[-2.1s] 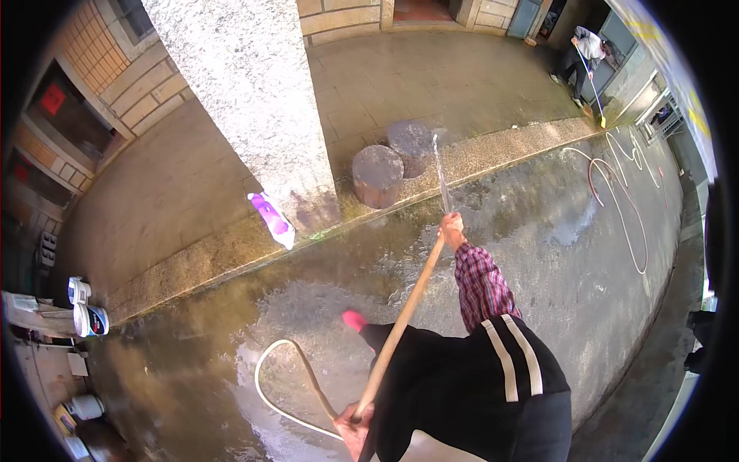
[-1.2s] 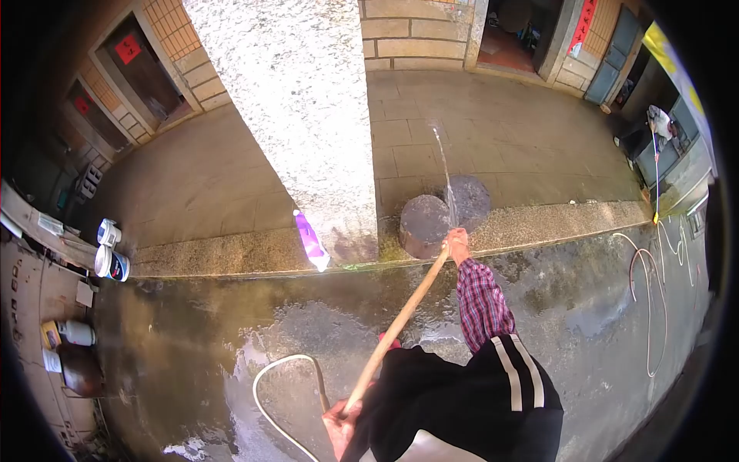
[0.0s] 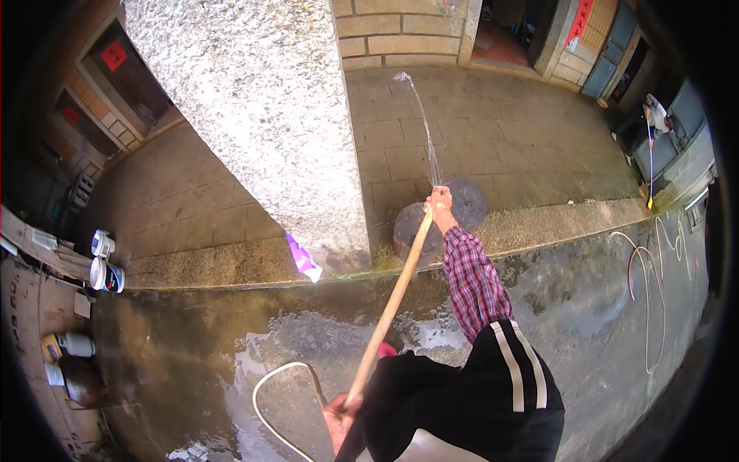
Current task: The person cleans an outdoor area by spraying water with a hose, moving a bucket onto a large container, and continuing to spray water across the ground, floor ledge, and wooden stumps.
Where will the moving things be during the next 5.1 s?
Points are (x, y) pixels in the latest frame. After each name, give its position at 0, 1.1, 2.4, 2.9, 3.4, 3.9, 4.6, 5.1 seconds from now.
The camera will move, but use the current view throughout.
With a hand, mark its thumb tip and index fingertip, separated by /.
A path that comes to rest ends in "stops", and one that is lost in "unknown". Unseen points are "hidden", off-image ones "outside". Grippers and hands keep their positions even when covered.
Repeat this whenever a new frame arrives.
beige water hose: (394, 303) (408, 287) (425, 302) (425, 295) (418, 305) (424, 315) (425, 323) (435, 358)
left hand: (362, 397)/(361, 400) (364, 392)/(363, 393) (369, 395)/(362, 391) (366, 401)/(357, 396) (365, 405)/(357, 400) (367, 403)/(354, 399) (363, 405)/(357, 402) (368, 439)/(365, 428)
right hand: (435, 187)/(436, 190) (455, 170)/(454, 170) (477, 189)/(477, 191) (468, 173)/(468, 175) (456, 181)/(455, 183) (484, 197)/(484, 198) (488, 222)/(489, 223) (511, 262)/(511, 264)

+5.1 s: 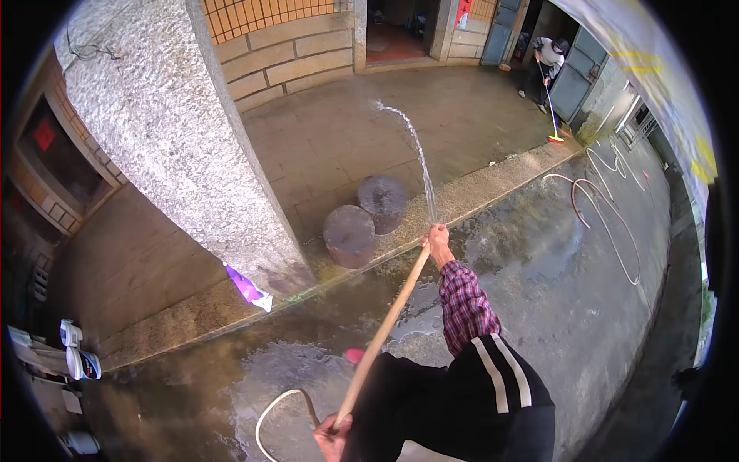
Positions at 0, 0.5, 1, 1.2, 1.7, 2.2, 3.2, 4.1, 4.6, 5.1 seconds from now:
beige water hose: (385, 329) (406, 366) (417, 370) (416, 368) (420, 360) (404, 355) (410, 402) (430, 395) (418, 406) (423, 396)
left hand: (345, 425)/(340, 417) (369, 450)/(357, 441) (385, 450)/(380, 447) (387, 443)/(383, 440) (387, 423)/(383, 420) (373, 426)/(372, 425) outside outside outside outside
right hand: (433, 223)/(434, 225) (469, 263)/(468, 266) (488, 277)/(486, 280) (490, 278)/(490, 280) (501, 271)/(500, 276) (469, 263)/(467, 266) (453, 303)/(453, 304) (437, 284)/(440, 288) (404, 307)/(410, 308) (430, 283)/(432, 285)

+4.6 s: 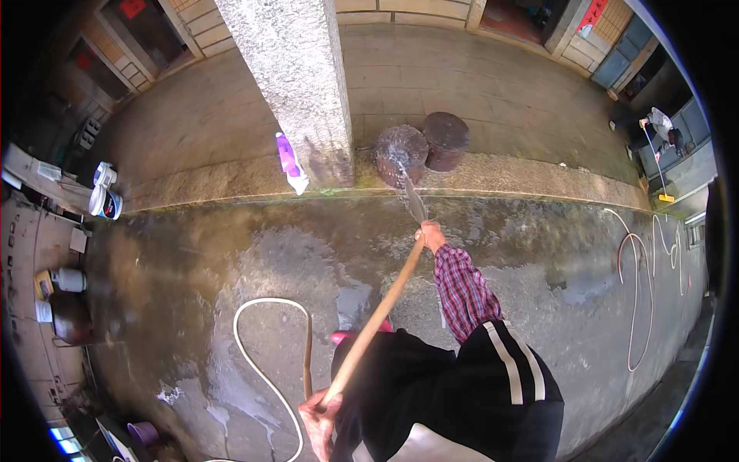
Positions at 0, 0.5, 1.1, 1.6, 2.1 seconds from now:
left hand: (343, 398)/(338, 393) (347, 383)/(344, 376) (326, 399)/(325, 394) (325, 398)/(321, 392) (332, 385)/(328, 378)
right hand: (419, 223)/(424, 225) (454, 211)/(454, 214) (415, 223)/(416, 223) (413, 208)/(415, 210) (454, 214)/(453, 217)

